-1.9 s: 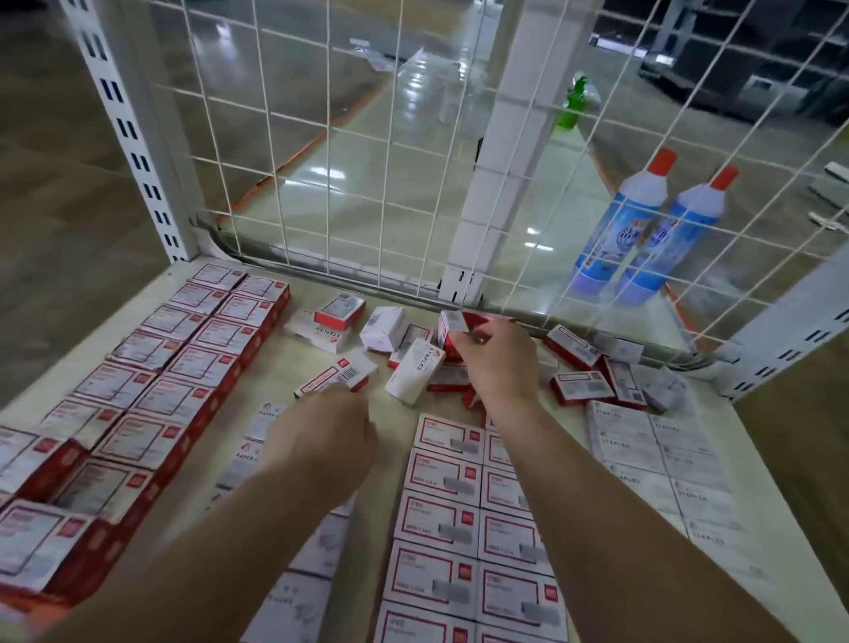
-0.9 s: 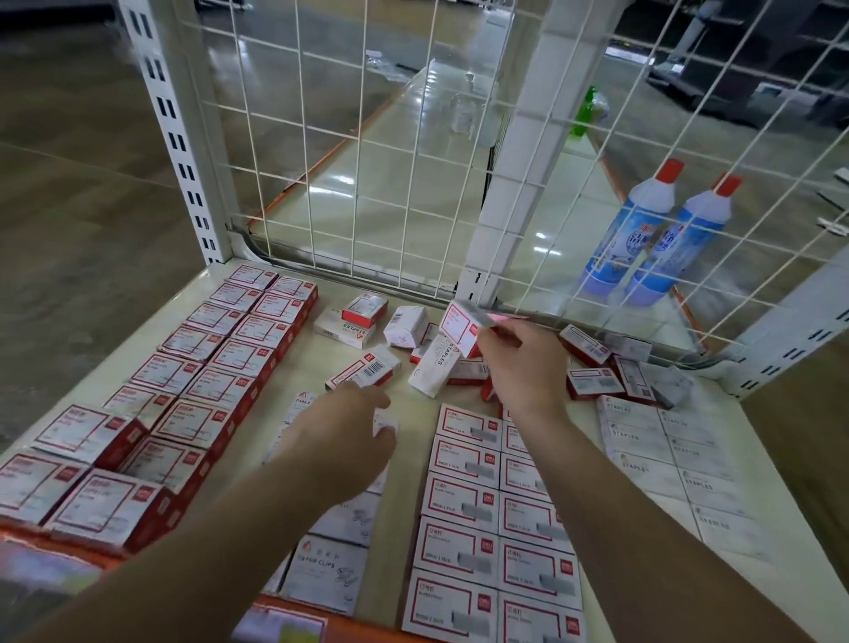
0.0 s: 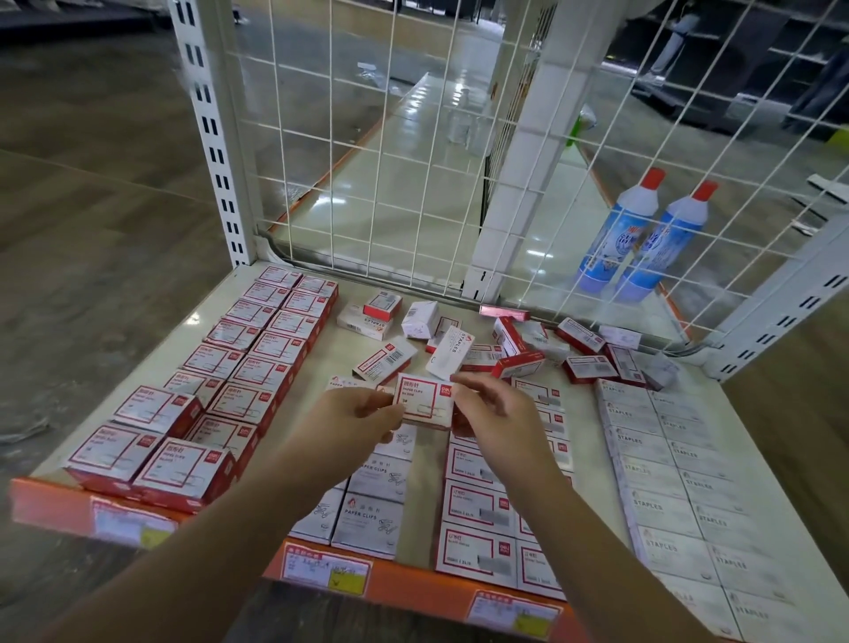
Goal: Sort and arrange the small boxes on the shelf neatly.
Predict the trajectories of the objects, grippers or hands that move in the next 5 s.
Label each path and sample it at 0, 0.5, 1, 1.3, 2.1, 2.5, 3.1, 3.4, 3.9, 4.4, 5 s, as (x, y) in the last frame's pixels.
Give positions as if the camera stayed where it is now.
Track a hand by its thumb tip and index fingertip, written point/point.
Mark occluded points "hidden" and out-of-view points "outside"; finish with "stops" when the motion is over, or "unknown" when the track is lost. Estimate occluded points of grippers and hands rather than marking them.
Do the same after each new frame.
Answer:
red and white paper clip box: (424, 400) (430, 404) (426, 402) (392, 395) (239, 393) (241, 402) (223, 423) stops
left hand: (400, 401)/(411, 404) (401, 408)/(407, 392) (396, 413)/(401, 389) (309, 378)/(314, 351) (169, 415)/(185, 373) (166, 420)/(178, 371) (163, 426)/(175, 380) (164, 423)/(177, 375) (155, 419)/(173, 378) (200, 389)/(225, 354) (395, 413)/(411, 393)
right hand: (453, 384)/(445, 373) (439, 431)/(443, 380) (439, 428)/(439, 378) (403, 424)/(405, 380) (241, 408)/(252, 378) (245, 392)/(254, 366) (216, 421)/(231, 388) (206, 429)/(231, 382) (197, 433)/(227, 380) (280, 422)/(292, 388) (493, 417)/(481, 403)

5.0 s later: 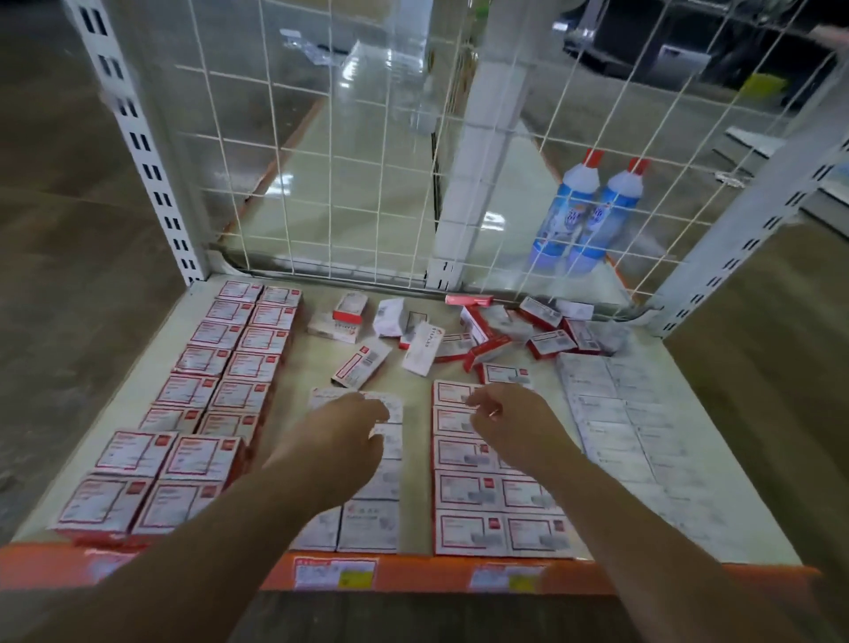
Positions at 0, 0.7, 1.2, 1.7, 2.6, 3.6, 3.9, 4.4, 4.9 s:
red and white staple box: (487, 351) (487, 351) (487, 351) (489, 352) (505, 344) (526, 416) (528, 433) (531, 395) (512, 404)
left hand: (384, 421)/(396, 397) (488, 401)/(483, 389) (530, 394)/(528, 364) (505, 382)/(501, 367) (489, 387)/(482, 374) (498, 401)/(506, 405) (502, 405)/(513, 404) (508, 427)/(520, 428) (478, 407)/(478, 394)
right hand: (474, 408)/(460, 395) (557, 373)/(539, 362) (565, 365)/(549, 359) (519, 344)/(509, 327) (525, 339)/(521, 323) (547, 415)/(544, 406) (529, 409)/(514, 397) (546, 384)/(550, 360) (527, 418)/(527, 379)

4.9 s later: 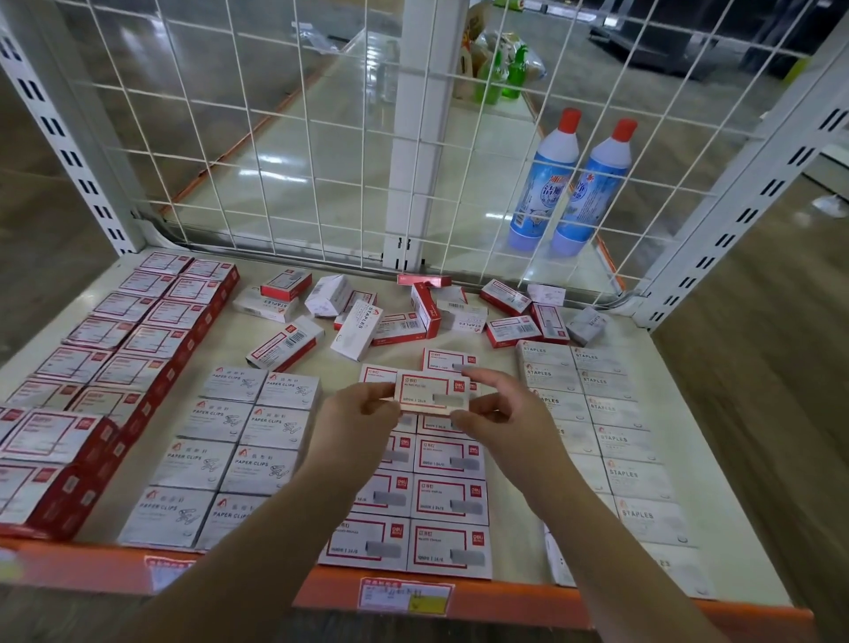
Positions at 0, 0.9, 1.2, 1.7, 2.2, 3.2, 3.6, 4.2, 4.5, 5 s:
red and white staple box: (434, 392) (433, 396) (427, 384) (411, 345) (392, 348) (387, 350) (396, 352) stops
red and white staple box: (424, 309) (424, 309) (424, 309) (424, 309) (424, 309) (424, 309) (424, 309) (426, 305) (430, 304) (454, 337)
left hand: (393, 394)/(401, 380) (397, 402)/(400, 381) (393, 387)/(396, 363) (370, 377)/(379, 347) (379, 372)/(384, 350) (382, 370)/(382, 355) (401, 366)/(404, 330) (414, 362)/(412, 343) (419, 371)/(411, 343) (404, 356)/(399, 328)
right hand: (448, 408)/(455, 364) (454, 416)/(453, 368) (449, 407)/(449, 363) (431, 358)/(430, 333) (417, 356)/(410, 341) (423, 357)/(407, 333) (445, 337)/(443, 321) (428, 315)/(431, 317) (442, 307)/(442, 305) (480, 340)/(474, 334)

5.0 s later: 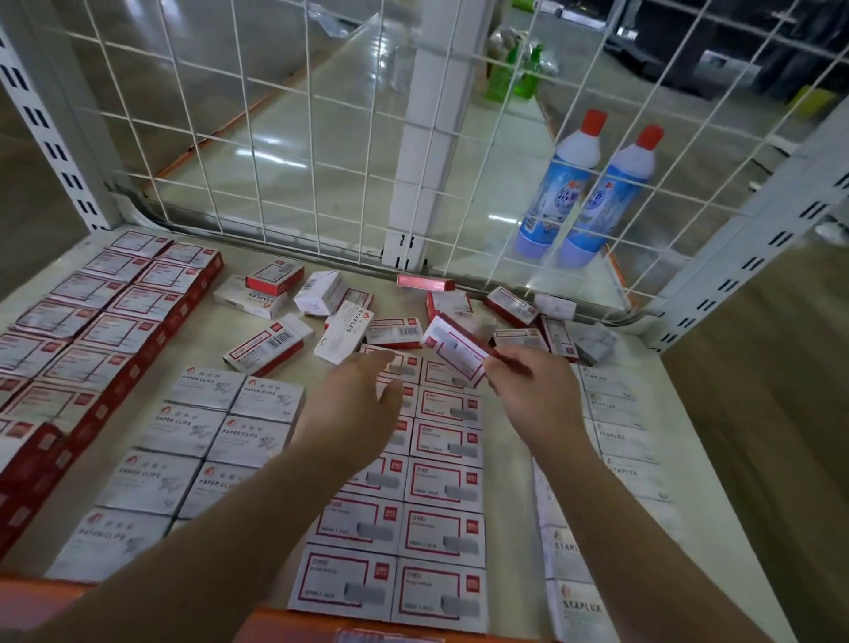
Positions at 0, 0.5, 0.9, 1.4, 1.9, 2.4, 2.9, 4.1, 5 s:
red and white staple box: (458, 349) (452, 400) (456, 447) (465, 398) (457, 407) (458, 417) (454, 410) (459, 347) (455, 350)
left hand: (402, 368)/(398, 335) (410, 383)/(423, 387) (435, 403)/(441, 416) (433, 431)/(449, 434) (414, 401)/(423, 401) (416, 417)/(425, 409) (412, 406)/(425, 400) (434, 379)/(443, 363) (437, 380)/(448, 347)
right hand: (487, 355)/(480, 347) (482, 415)/(468, 406) (468, 405)/(455, 378) (496, 388)/(496, 367) (476, 427)/(478, 378) (472, 438)/(478, 390) (474, 438)/(479, 390) (473, 355)/(466, 332) (479, 353)/(472, 340)

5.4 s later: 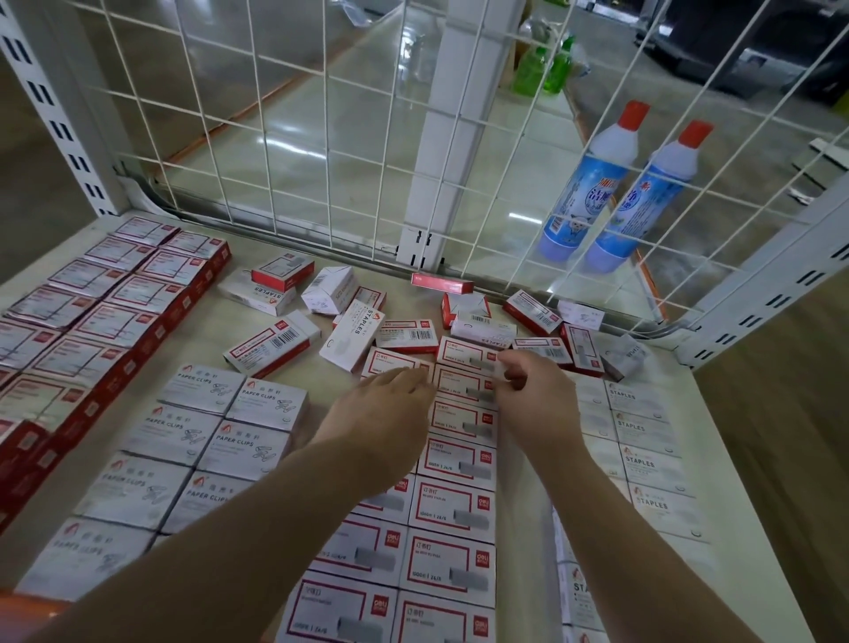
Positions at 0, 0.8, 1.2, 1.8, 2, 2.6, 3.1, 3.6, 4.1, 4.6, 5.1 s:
white paper clip box: (329, 289) (329, 289) (329, 289) (329, 289) (329, 289) (328, 287) (336, 281) (382, 359) (429, 451) (416, 434) (418, 434)
left hand: (435, 404)/(449, 362) (387, 410)/(406, 391) (390, 418)/(402, 397) (368, 394)/(386, 376) (284, 362)/(306, 331) (249, 350)/(263, 349) (248, 353)/(270, 333) (309, 386)/(319, 330) (418, 472)/(419, 398) (408, 445)/(394, 414) (393, 433)/(393, 442)
right hand: (501, 372)/(487, 373) (498, 383)/(488, 361) (501, 390)/(489, 374) (482, 385)/(472, 370) (439, 355)/(434, 328) (328, 293)/(349, 260) (333, 296)/(353, 248) (374, 366)/(393, 324) (434, 437)/(436, 411) (456, 432)/(447, 407) (426, 468)/(438, 412)

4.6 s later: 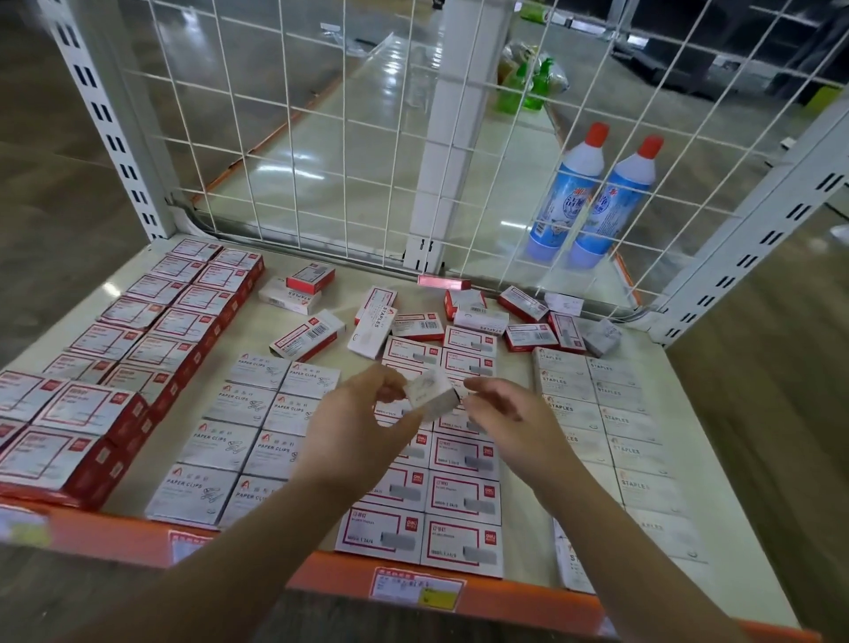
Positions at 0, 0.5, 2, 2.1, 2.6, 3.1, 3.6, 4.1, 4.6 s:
white paper clip box: (432, 394) (434, 395) (432, 388) (431, 393) (425, 387) (414, 364) (353, 340) (319, 345) (319, 349)
left hand: (427, 400)/(415, 378) (414, 394)/(415, 402) (409, 400)/(406, 378) (407, 404)/(409, 378) (401, 400)/(410, 379) (378, 372)/(388, 351) (298, 364)/(306, 340) (298, 360)/(315, 338) (299, 359)/(316, 335)
right hand: (463, 392)/(455, 374) (441, 420)/(449, 377) (442, 411)/(445, 364) (441, 418)/(445, 365) (439, 413)/(442, 364) (425, 388)/(430, 346) (367, 350)/(374, 313) (331, 353)/(335, 328) (334, 355)/(332, 338)

